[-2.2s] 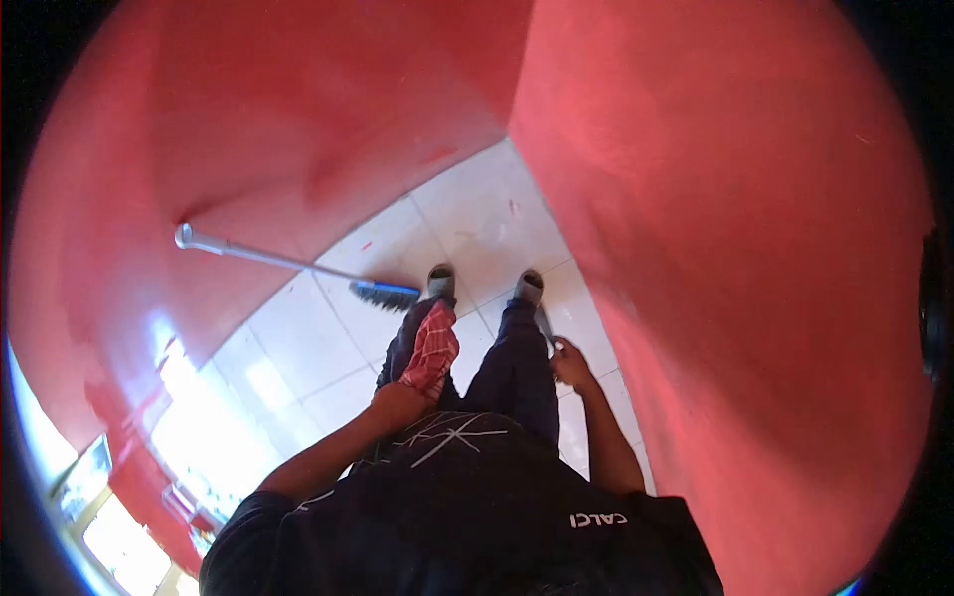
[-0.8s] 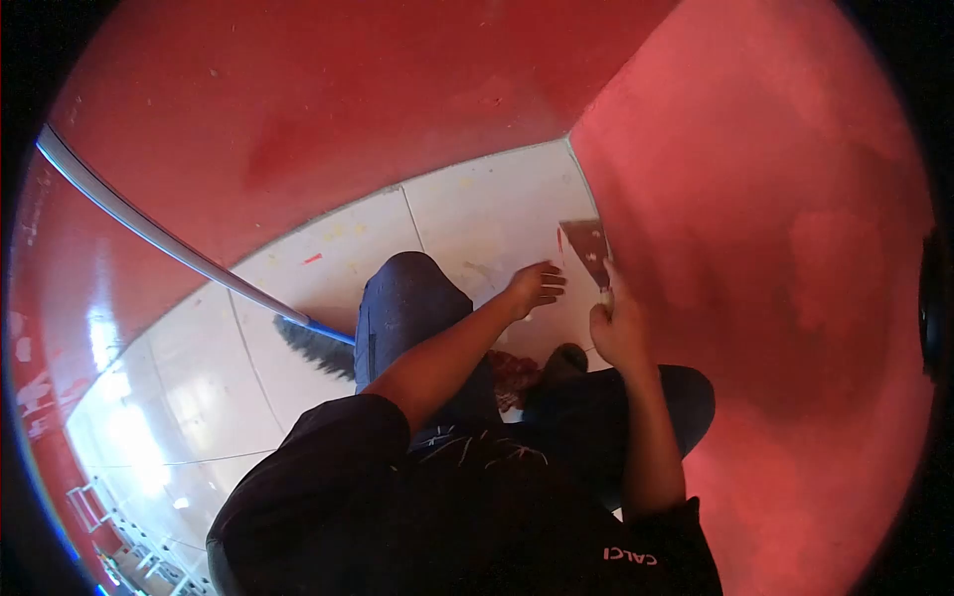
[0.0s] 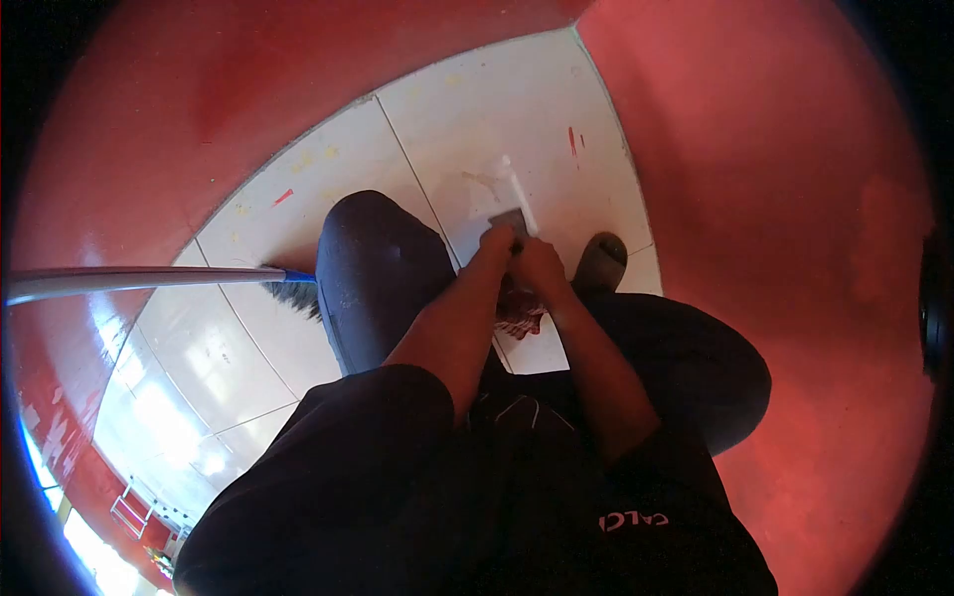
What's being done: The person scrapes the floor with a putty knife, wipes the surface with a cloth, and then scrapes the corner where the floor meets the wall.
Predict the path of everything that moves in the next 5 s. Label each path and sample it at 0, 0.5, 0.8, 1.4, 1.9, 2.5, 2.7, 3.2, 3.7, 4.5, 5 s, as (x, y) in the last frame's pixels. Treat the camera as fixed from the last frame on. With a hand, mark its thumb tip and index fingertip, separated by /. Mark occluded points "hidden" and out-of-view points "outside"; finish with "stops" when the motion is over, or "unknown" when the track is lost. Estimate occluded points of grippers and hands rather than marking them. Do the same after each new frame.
metal putty knife with yellowish handle: (516, 235) (502, 208) (503, 199) (497, 198) (489, 198) (474, 184) (463, 162) (517, 219) (496, 160) (485, 112) (485, 97)
left hand: (514, 249)/(510, 238) (502, 216)/(498, 211) (499, 202)/(497, 203) (488, 191)/(488, 195) (486, 192)/(486, 191) (471, 188)/(472, 189) (465, 169)/(460, 170) (514, 209)/(503, 213) (495, 170)/(492, 171) (483, 141)/(481, 144) (481, 116)/(478, 119)
right hand: (508, 249)/(519, 246) (499, 230)/(509, 229) (493, 219)/(507, 219) (489, 213)/(503, 216) (485, 212)/(495, 213) (471, 204)/(482, 205) (465, 189)/(477, 190) (526, 244)/(532, 231) (500, 183)/(510, 186) (473, 110)/(485, 114) (480, 102)/(488, 103)

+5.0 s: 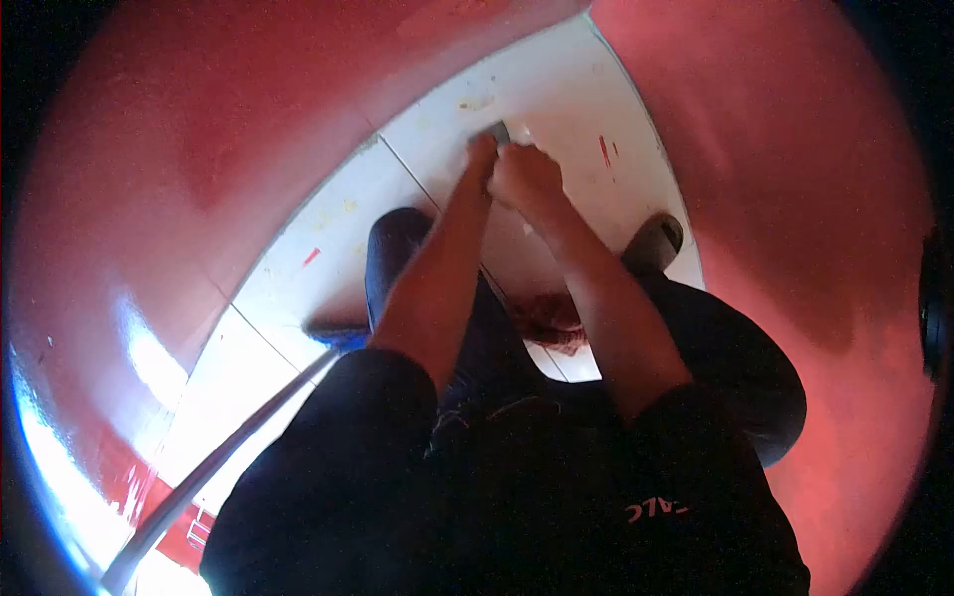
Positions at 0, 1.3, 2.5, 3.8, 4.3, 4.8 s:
metal putty knife with yellowish handle: (499, 139) (483, 124) (477, 101) (524, 242) (495, 192) (486, 162)
left hand: (496, 148)/(493, 149) (477, 126)/(474, 128) (475, 109)/(482, 115) (522, 214)/(516, 224) (492, 184)/(489, 194) (488, 158)/(490, 168)
right hand: (500, 170)/(509, 164) (478, 152)/(488, 145) (483, 134)/(491, 129) (539, 266)/(537, 245) (486, 229)/(496, 222) (483, 195)/(494, 189)

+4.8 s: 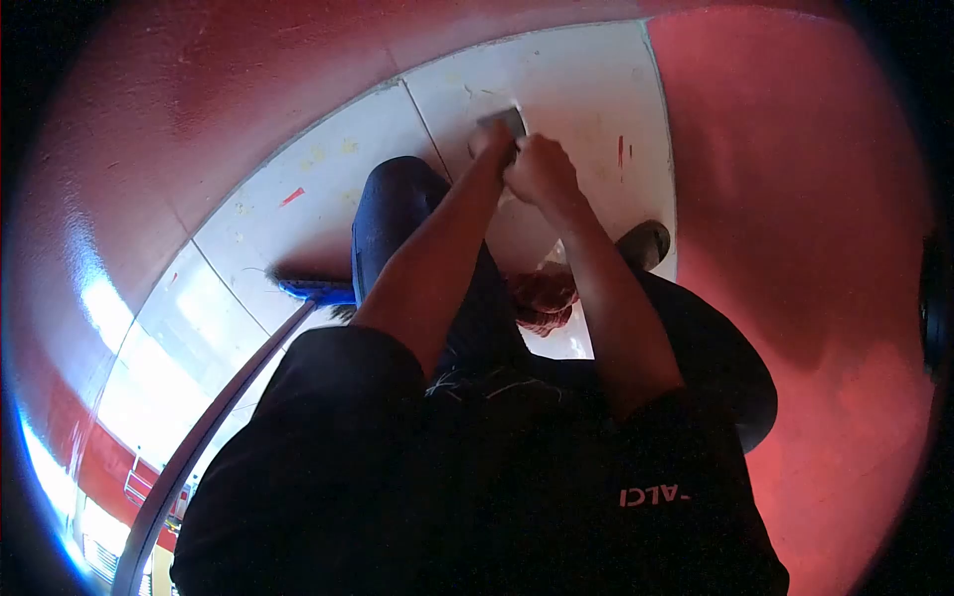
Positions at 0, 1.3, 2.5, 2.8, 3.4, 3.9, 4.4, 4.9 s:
metal putty knife with yellowish handle: (511, 131) (467, 101) (506, 106) (543, 156) (554, 125) (549, 57) (554, 69) (558, 72)
left hand: (507, 128)/(504, 139) (463, 98)/(450, 95) (495, 101)/(482, 96) (518, 137)/(506, 129) (539, 123)/(527, 111) (535, 70)/(522, 64) (537, 72)/(523, 69) (544, 77)/(528, 76)
right hand: (512, 163)/(523, 159) (458, 115)/(468, 112) (505, 132)/(513, 132) (547, 177)/(549, 176) (561, 144)/(567, 138) (558, 88)/(562, 86) (562, 91)/(568, 87) (568, 96)/(575, 95)

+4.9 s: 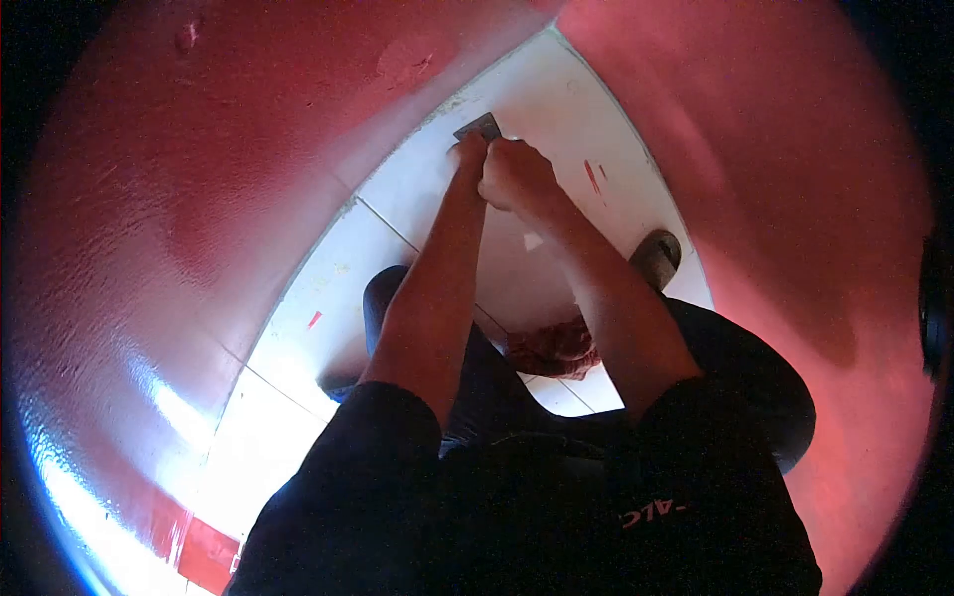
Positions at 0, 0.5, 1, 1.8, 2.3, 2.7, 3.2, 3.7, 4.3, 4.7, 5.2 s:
metal putty knife with yellowish handle: (487, 133) (570, 277) (579, 270) (539, 179) (535, 164) (523, 131) (497, 88) (495, 96) (476, 127) (473, 131) (475, 151)
left hand: (485, 136)/(474, 139) (552, 242)/(548, 246) (559, 235)/(554, 240) (524, 171)/(518, 173) (520, 150)/(512, 153) (508, 127)/(499, 132) (492, 94)/(486, 102) (490, 89)/(483, 98) (470, 121)/(465, 131) (473, 136)/(470, 146) (467, 140)/(464, 152)
right hand: (489, 169)/(499, 161) (562, 291)/(564, 288) (587, 307)/(592, 304) (543, 204)/(542, 208) (536, 198)/(541, 192) (524, 160)/(523, 149) (504, 128)/(512, 126) (503, 131)/(508, 124) (478, 150)/(474, 148) (478, 163)/(489, 164) (480, 186)/(483, 181)

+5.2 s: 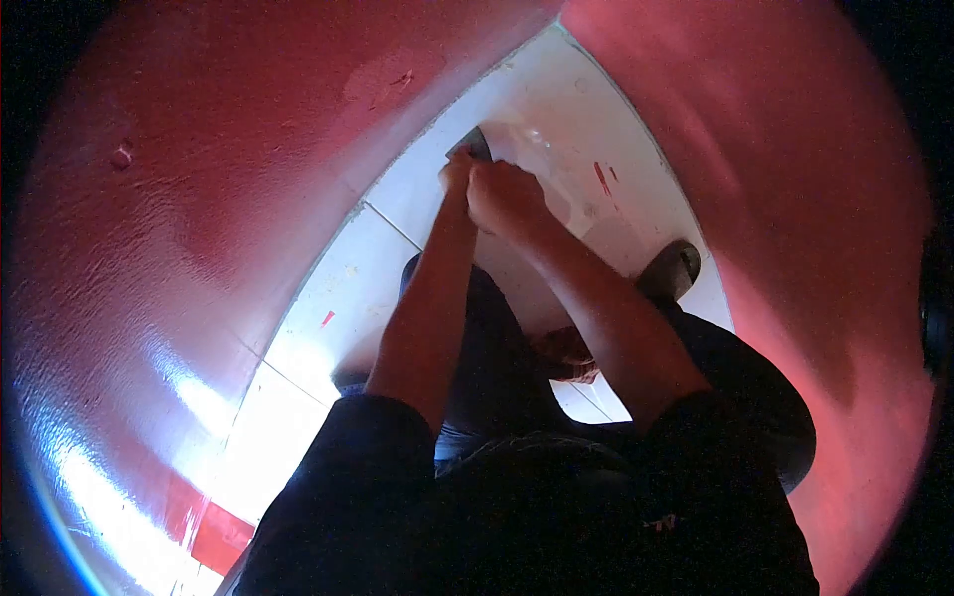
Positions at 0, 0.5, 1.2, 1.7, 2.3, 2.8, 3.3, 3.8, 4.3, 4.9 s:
metal putty knife with yellowish handle: (477, 149) (450, 137) (583, 153) (610, 214) (556, 250) (479, 191) (443, 370) (436, 336) (405, 322) (402, 316)
left hand: (471, 138)/(470, 149) (452, 137)/(456, 149) (365, 264)/(356, 273) (116, 502)/(111, 522) (97, 329)/(88, 365) (114, 244)/(75, 300) (430, 344)/(442, 340) (430, 328)/(444, 329) (393, 309)/(417, 314) (400, 309)/(423, 323)
right hand: (479, 187)/(482, 181) (450, 179)/(459, 175) (586, 202)/(598, 179) (617, 254)/(625, 241) (563, 277)/(574, 266) (490, 206)/(491, 214) (441, 379)/(443, 389) (422, 348)/(434, 351) (400, 334)/(403, 346) (409, 339)/(410, 350)

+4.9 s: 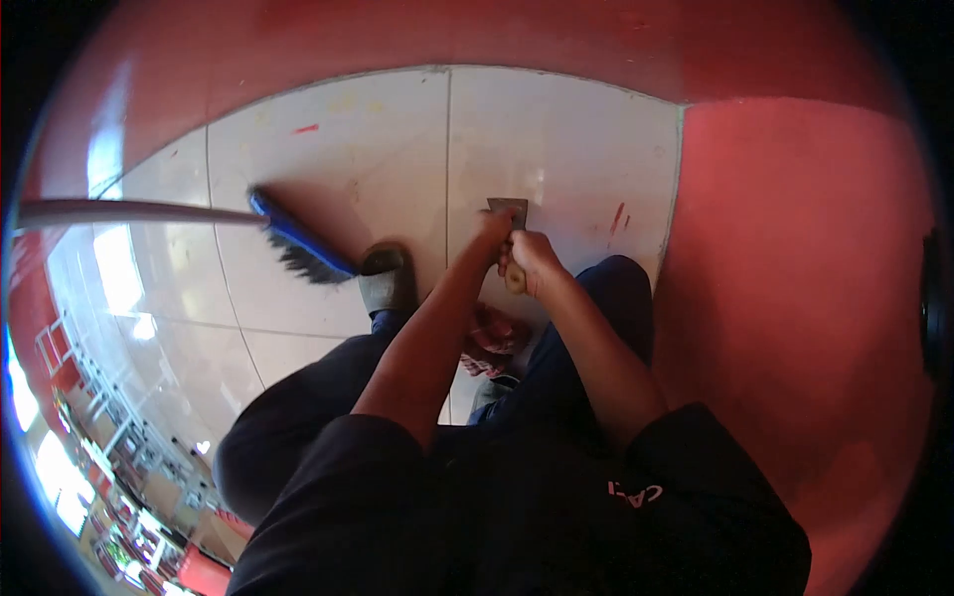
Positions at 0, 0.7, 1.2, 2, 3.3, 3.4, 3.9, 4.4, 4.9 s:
metal putty knife with yellowish handle: (516, 223) (465, 226) (481, 225) (494, 197) (484, 97) (491, 107) (488, 83) (516, 191) (519, 106)
left hand: (514, 216)/(512, 246) (465, 212)/(461, 237) (479, 208)/(473, 224) (487, 178)/(482, 188) (483, 99)/(477, 121) (488, 93)/(481, 116) (489, 85)/(487, 106) (518, 164)/(510, 181) (516, 101)/(509, 118)
right hand: (507, 248)/(501, 257) (455, 238)/(447, 247) (473, 234)/(462, 244) (482, 195)/(472, 205) (474, 107)/(464, 112) (485, 112)/(471, 116) (482, 89)/(471, 93) (521, 182)/(509, 191) (516, 117)/(513, 124)

